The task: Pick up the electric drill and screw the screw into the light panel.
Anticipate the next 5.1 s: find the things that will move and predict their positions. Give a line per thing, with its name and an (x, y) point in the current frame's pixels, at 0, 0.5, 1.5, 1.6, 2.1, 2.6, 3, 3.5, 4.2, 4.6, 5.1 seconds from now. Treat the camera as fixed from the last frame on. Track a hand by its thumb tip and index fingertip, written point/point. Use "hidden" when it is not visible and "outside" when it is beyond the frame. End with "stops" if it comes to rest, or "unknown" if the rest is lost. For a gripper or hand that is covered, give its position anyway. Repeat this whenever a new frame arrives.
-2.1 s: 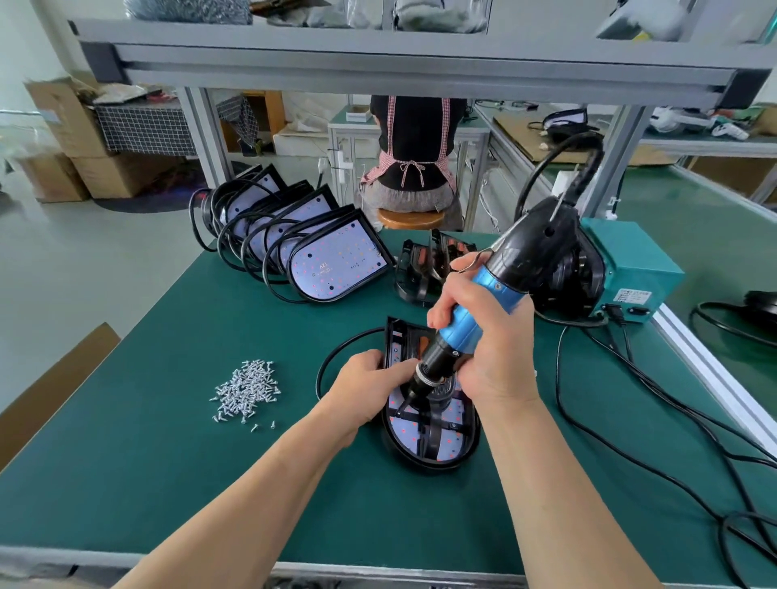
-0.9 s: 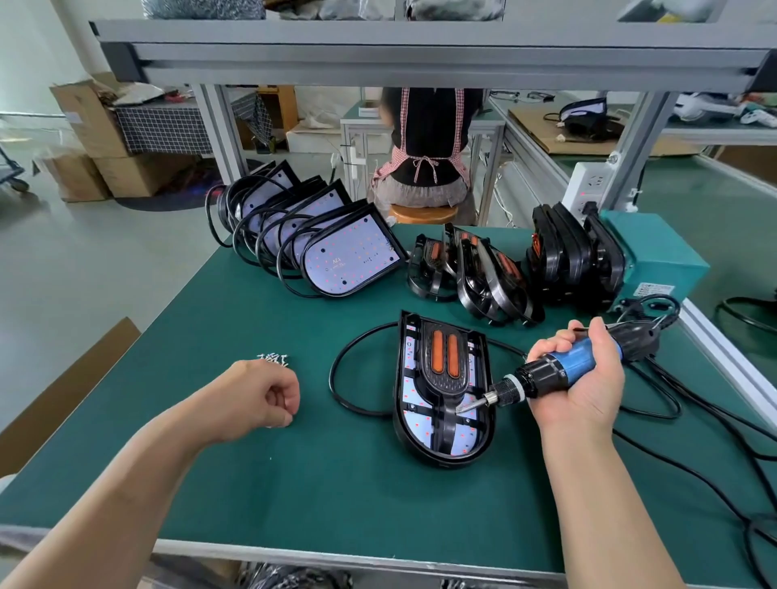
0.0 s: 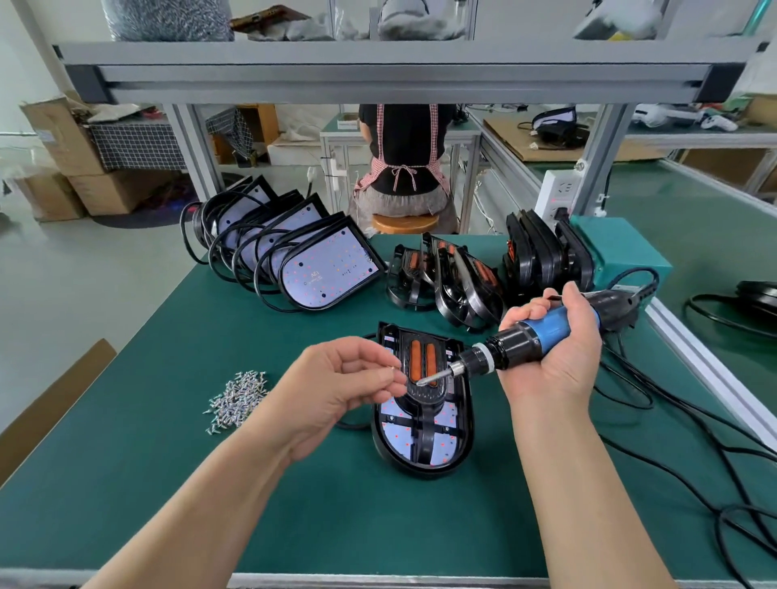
blue and black electric screwdriver: (546, 330) (562, 316) (554, 322) (553, 322) (552, 325) (542, 333) (538, 316) (500, 235) (452, 223) (448, 227) (482, 233)
small silver screw: (408, 385) (419, 367) (420, 352) (419, 354) (419, 355) (419, 355) (404, 353) (400, 332) (394, 335) (393, 337) hidden
left hand: (394, 377)/(397, 366) (420, 375)/(422, 368) (416, 360)/(416, 351) (417, 358)/(420, 349) (414, 360)/(417, 352) (416, 357)/(421, 347) (414, 366)/(383, 313) (424, 368)/(411, 362) stops
right hand: (557, 280)/(551, 297) (567, 268)/(565, 287) (556, 276)/(560, 292) (555, 277)/(559, 291) (554, 281)/(558, 295) (544, 290)/(547, 308) (541, 276)/(545, 291) (478, 209)/(491, 219) (422, 209)/(434, 214) (417, 227)/(432, 230) (452, 218)/(468, 223)

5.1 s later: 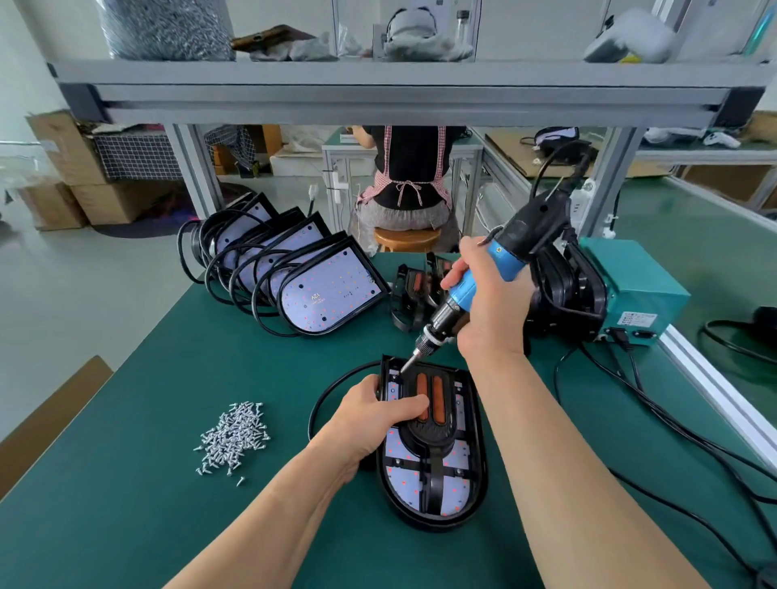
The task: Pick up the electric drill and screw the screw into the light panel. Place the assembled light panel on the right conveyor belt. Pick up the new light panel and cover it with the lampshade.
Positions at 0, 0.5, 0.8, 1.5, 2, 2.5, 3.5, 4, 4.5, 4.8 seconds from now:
blue and black electric screwdriver: (494, 264) (579, 361) (590, 385) (584, 395) stops
light panel with black and orange lampshade fitted: (431, 440) (427, 436) (418, 427) (400, 417) (420, 390) (619, 310) outside outside (767, 359) (767, 359)
left hand: (430, 404)/(413, 394) (425, 386)/(409, 402) (380, 364)/(369, 399) (354, 375)/(346, 405) (374, 360)/(382, 365) (390, 374)/(393, 370) (407, 385)/(407, 379) (419, 389)/(420, 383) (415, 388)/(415, 382) (415, 384)/(414, 379)
right hand: (460, 244)/(477, 249) (561, 325)/(562, 337) (567, 365)/(591, 382) (487, 388)/(487, 391) (444, 387)/(448, 374) (646, 331)/(655, 320) outside outside (477, 340)/(469, 316) (443, 365)/(443, 360)

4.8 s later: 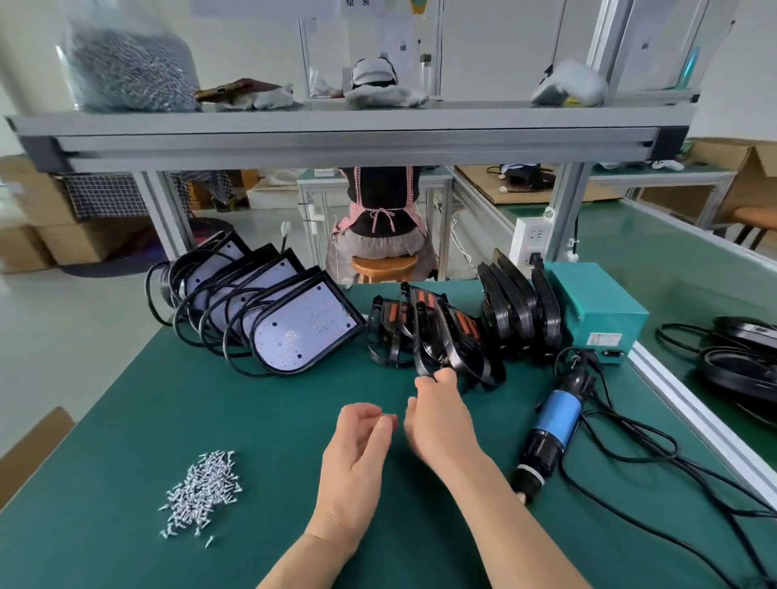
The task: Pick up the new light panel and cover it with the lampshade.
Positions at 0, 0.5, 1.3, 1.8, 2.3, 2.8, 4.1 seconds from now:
white LED light panel with black rim and cable: (305, 324) (305, 324) (323, 344) (328, 421) (362, 442) (367, 452) (384, 469)
black lampshade frame with orange strips: (427, 333) (425, 355) (401, 359) (351, 382) (368, 419) (367, 436) (381, 461)
left hand: (387, 421)/(387, 415) (297, 378)/(293, 370) (291, 357)/(289, 359) (318, 448)/(317, 439) (336, 459)/(355, 447) (354, 447)/(353, 451) (278, 428)/(286, 431)
right hand: (417, 398)/(417, 392) (395, 421)/(389, 393) (400, 409)/(389, 376) (364, 423)/(345, 405) (376, 480)/(356, 462) (398, 442)/(397, 399) (428, 469)/(423, 416)

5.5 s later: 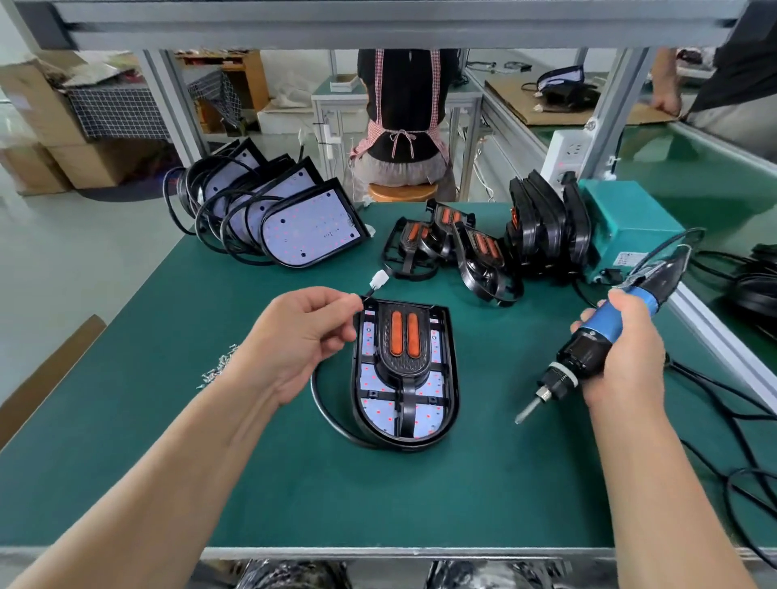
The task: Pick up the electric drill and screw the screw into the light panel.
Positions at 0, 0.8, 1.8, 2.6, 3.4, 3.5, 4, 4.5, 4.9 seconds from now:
blue and black electric screwdriver: (611, 322) (585, 300) (612, 299) (606, 219) (523, 211) (516, 212) (493, 208) (555, 176) (541, 265)
small silver screw: hidden (437, 359) (438, 349) (445, 311) (439, 315) (439, 315) (437, 317) hidden hidden
left hand: (357, 303)/(357, 311) (431, 360)/(435, 352) (432, 357)/(434, 349) (393, 337)/(343, 284) (413, 342)/(385, 316) (413, 341)/(385, 315) (414, 340)/(386, 315) (415, 339)/(390, 314) (358, 310)/(350, 325)
right hand: (606, 294)/(605, 302) (599, 251)/(584, 244) (605, 241)/(611, 254) (575, 187)/(588, 197) (493, 191)/(512, 197) (487, 193)/(507, 196) (460, 203)/(479, 198) (510, 163)/(529, 154) (534, 228)/(521, 240)

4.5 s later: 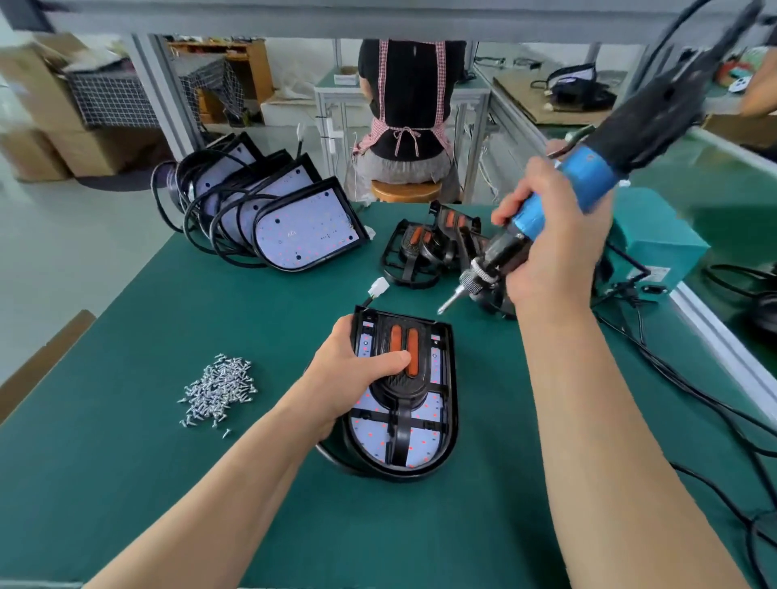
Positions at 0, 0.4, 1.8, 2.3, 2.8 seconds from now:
blue and black electric screwdriver: (571, 188) (550, 282) (596, 289) hidden hidden
left hand: (412, 359)/(385, 328) (350, 326)/(342, 342) (414, 401)/(415, 370) (417, 398)/(418, 363) (419, 400)/(420, 367)
right hand: (522, 173)/(542, 163) (544, 242)/(529, 254) (605, 237)/(583, 248) unknown

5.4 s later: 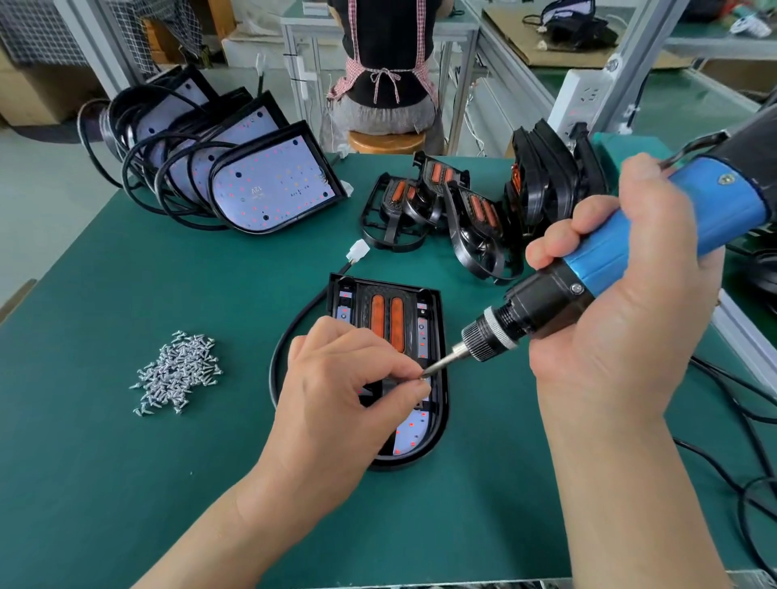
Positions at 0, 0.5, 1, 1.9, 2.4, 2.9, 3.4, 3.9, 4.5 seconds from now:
blue and black electric screwdriver: hidden (629, 244) (649, 246) (623, 239) (598, 239) (560, 240) (542, 249) (533, 254) (516, 264)
small silver screw: (424, 375) (421, 382) (417, 378) (410, 375) (411, 380) (426, 392) (423, 397) (416, 406) hidden
left hand: (428, 383)/(424, 390) (406, 382)/(403, 398) (409, 381)/(406, 394) (406, 376)/(397, 393) (401, 374)/(392, 392) (387, 346)/(326, 290) (389, 350)/(357, 320) stops

